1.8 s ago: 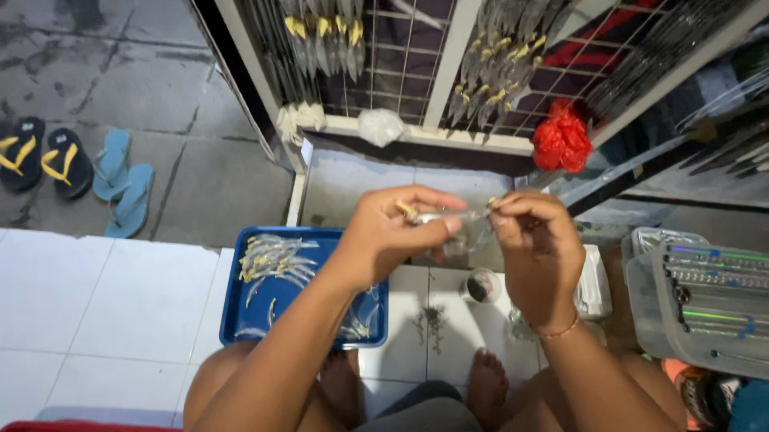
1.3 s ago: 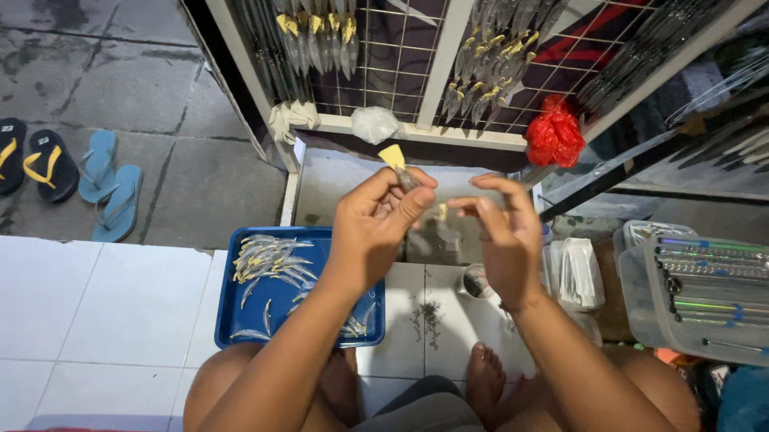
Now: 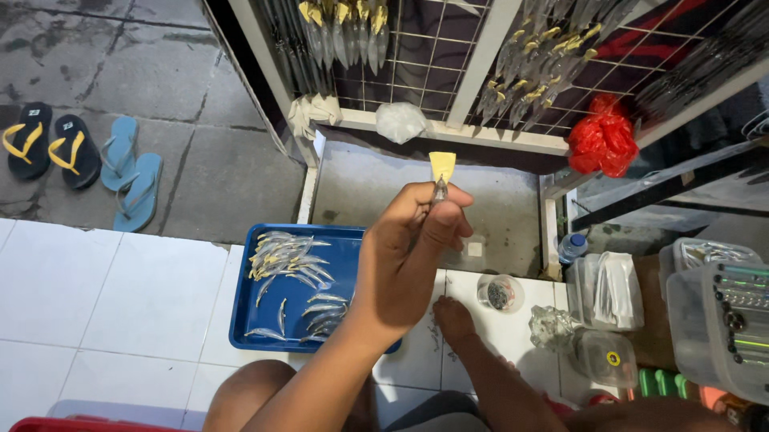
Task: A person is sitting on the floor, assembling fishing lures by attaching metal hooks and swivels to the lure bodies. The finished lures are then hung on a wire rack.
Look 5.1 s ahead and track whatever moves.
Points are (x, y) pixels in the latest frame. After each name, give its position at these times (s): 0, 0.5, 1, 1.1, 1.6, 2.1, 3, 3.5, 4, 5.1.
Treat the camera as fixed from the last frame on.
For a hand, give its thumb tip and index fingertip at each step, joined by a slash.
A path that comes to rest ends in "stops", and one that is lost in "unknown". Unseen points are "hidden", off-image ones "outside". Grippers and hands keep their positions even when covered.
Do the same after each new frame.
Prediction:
translucent fishing lure with yellow lip: hidden hidden hidden hidden hidden hidden hidden (552, 259) (538, 266) (493, 278)
translucent fishing lure with yellow lip: (441, 180) (448, 200) (508, 227) (519, 231) (518, 228) (513, 222) (578, 239) (576, 235) (548, 232) (515, 259)
translucent fishing lure with yellow lip: hidden hidden hidden hidden hidden hidden hidden hidden (473, 183) (465, 243)
left hand: (449, 204)/(467, 202) (472, 209)/(473, 198) (504, 221)/(517, 244) (515, 234)/(531, 250) (512, 232)/(526, 242) (518, 230)/(529, 245) (355, 290)/(351, 291) (368, 287)/(359, 269) (482, 189)/(477, 168) (474, 240)/(480, 227)
right hand: (436, 307)/(438, 313) (469, 190)/(464, 189) (531, 233)/(537, 225) (529, 233)/(537, 226) (539, 229)/(534, 233) (524, 226)/(527, 214) (620, 226)/(621, 220) (590, 208)/(588, 207) (556, 203)/(556, 192) (531, 235)/(536, 228)

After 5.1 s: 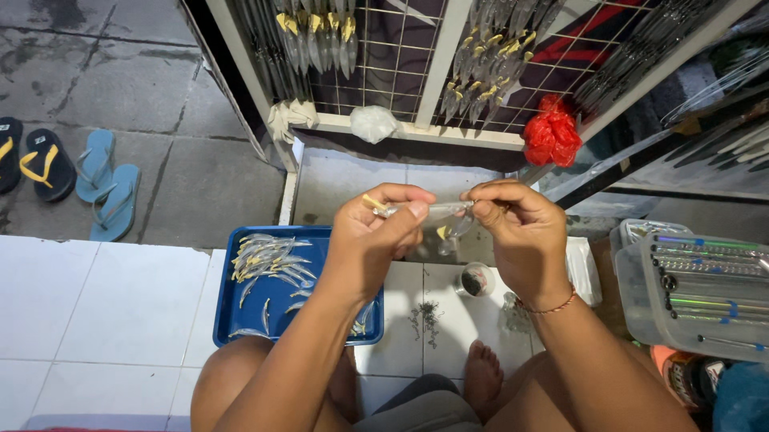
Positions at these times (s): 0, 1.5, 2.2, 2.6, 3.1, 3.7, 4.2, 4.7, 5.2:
translucent fishing lure with yellow lip: (446, 242) hidden hidden hidden hidden hidden hidden hidden (428, 236)
translucent fishing lure with yellow lip: (418, 210) (367, 159) (363, 156) (410, 171) (472, 195) (476, 192) (479, 193) (480, 194) (494, 200)
left hand: (425, 205)/(431, 197) (367, 174)/(390, 165) (365, 168)/(385, 163) (413, 182)/(419, 171) (475, 203)/(477, 206) (472, 205)/(481, 196) (477, 207)/(483, 194) (478, 206)/(480, 194) (440, 183)/(435, 162)
right hand: (474, 203)/(478, 197) (401, 330)/(394, 327) (415, 288)/(412, 285) (449, 172)/(453, 160) (489, 201)/(485, 198) (493, 194)/(488, 185) (495, 193)/(496, 189) (497, 193)/(498, 188) (517, 195)/(513, 190)

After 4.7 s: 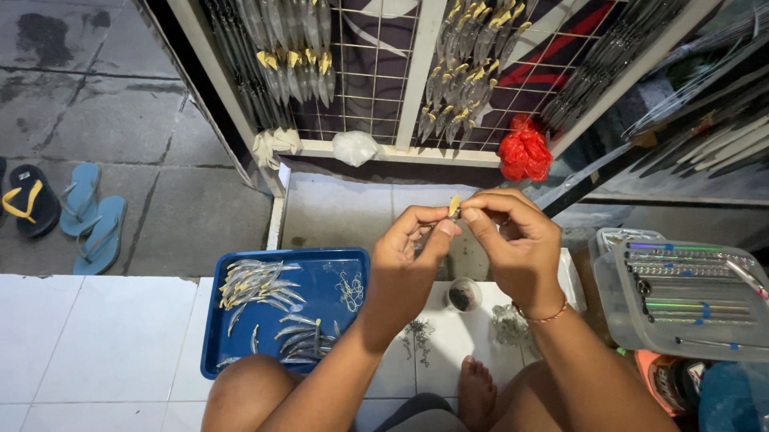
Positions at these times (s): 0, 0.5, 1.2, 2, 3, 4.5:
translucent fishing lure with yellow lip: hidden (405, 253) (437, 254) (445, 287) hidden hidden
translucent fishing lure with yellow lip: hidden (429, 238) (457, 250) (450, 260) hidden hidden
translucent fishing lure with yellow lip: (452, 211) (464, 216) (497, 234) (466, 236) hidden hidden
translucent fishing lure with yellow lip: hidden hidden hidden (347, 216) (406, 185) (423, 199)
left hand: (450, 223)/(452, 211) (417, 203)/(411, 183) (301, 318)/(287, 312) (341, 211)/(331, 195) (418, 205)/(414, 176) (418, 204)/(428, 199)
right hand: (467, 210)/(468, 205) (484, 211)/(481, 206) (527, 220)/(523, 219) (475, 216)/(472, 209) (443, 218)/(434, 209) (442, 206)/(448, 199)

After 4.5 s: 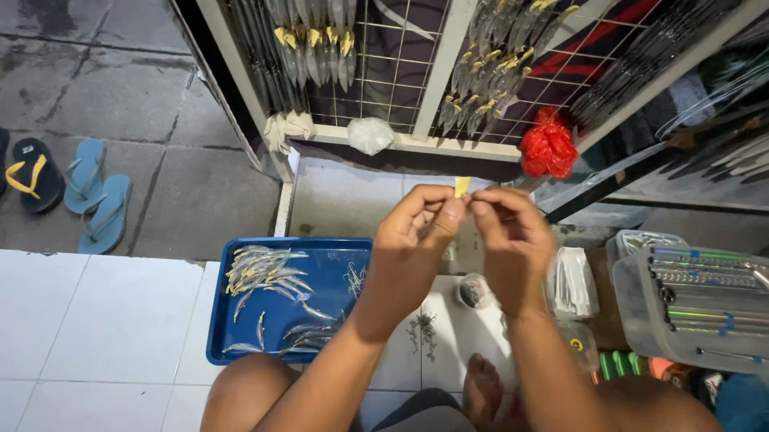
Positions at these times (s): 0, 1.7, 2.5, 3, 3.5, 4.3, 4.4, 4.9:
translucent fishing lure with yellow lip: (458, 196) outside outside hidden hidden hidden hidden hidden
left hand: (458, 202)/(468, 197) outside outside outside outside (342, 314)/(310, 306) (339, 319)/(315, 313) (327, 333)/(322, 327)

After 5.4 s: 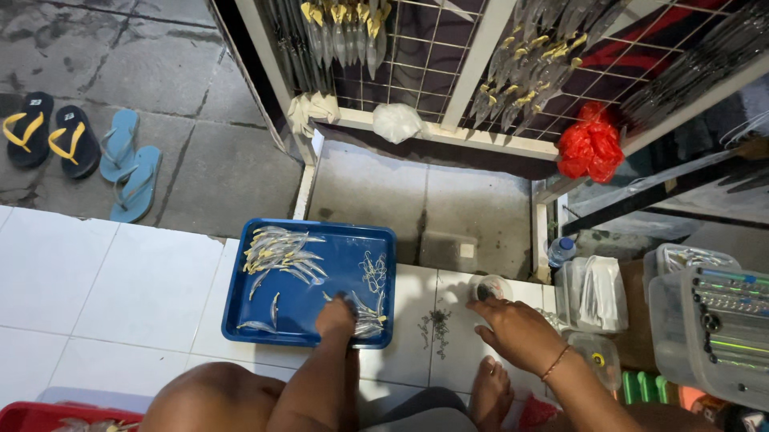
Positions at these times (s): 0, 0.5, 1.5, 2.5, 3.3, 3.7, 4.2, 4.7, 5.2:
translucent fishing lure with yellow lip: hidden hidden hidden (414, 161) (334, 196) (346, 202) (356, 201) (439, 216) (504, 254)
left hand: (349, 315)/(344, 311) (347, 314)/(340, 304) (331, 303)/(331, 306) (407, 150)/(405, 146) (320, 176)/(349, 184) (333, 180)/(363, 184) (347, 184)/(374, 187) (440, 225)/(448, 218) (499, 263)/(505, 266)
right hand: (479, 331)/(468, 306) (478, 331)/(469, 305) (476, 333)/(466, 308) (451, 329)/(449, 319) (462, 323)/(458, 317) (456, 325)/(453, 320) (446, 325)/(442, 325) (466, 220)/(468, 212) (528, 255)/(524, 253)

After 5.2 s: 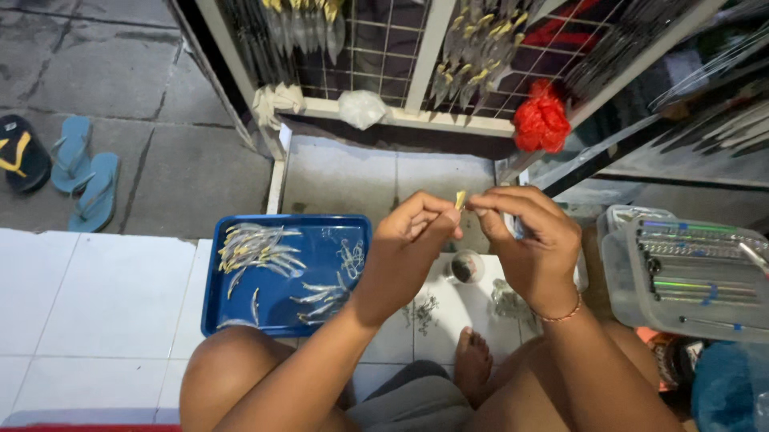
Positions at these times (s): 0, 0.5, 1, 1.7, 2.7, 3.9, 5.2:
translucent fishing lure with yellow lip: (458, 205) (459, 203) (515, 217) hidden (461, 237) hidden hidden
translucent fishing lure with yellow lip: hidden hidden hidden (312, 268) (417, 193) (366, 139) (444, 204)
left hand: (454, 213)/(460, 217) (461, 210)/(468, 215) (317, 258)/(307, 272) (319, 265)/(317, 273) (402, 178)/(417, 183) (365, 150)/(385, 154) (444, 209)/(449, 214)
right hand: (479, 206)/(475, 202) (475, 212)/(483, 191) (539, 196)/(541, 186) (501, 211)/(486, 204) (466, 223)/(468, 220) (435, 329)/(440, 332) (462, 208)/(476, 186)

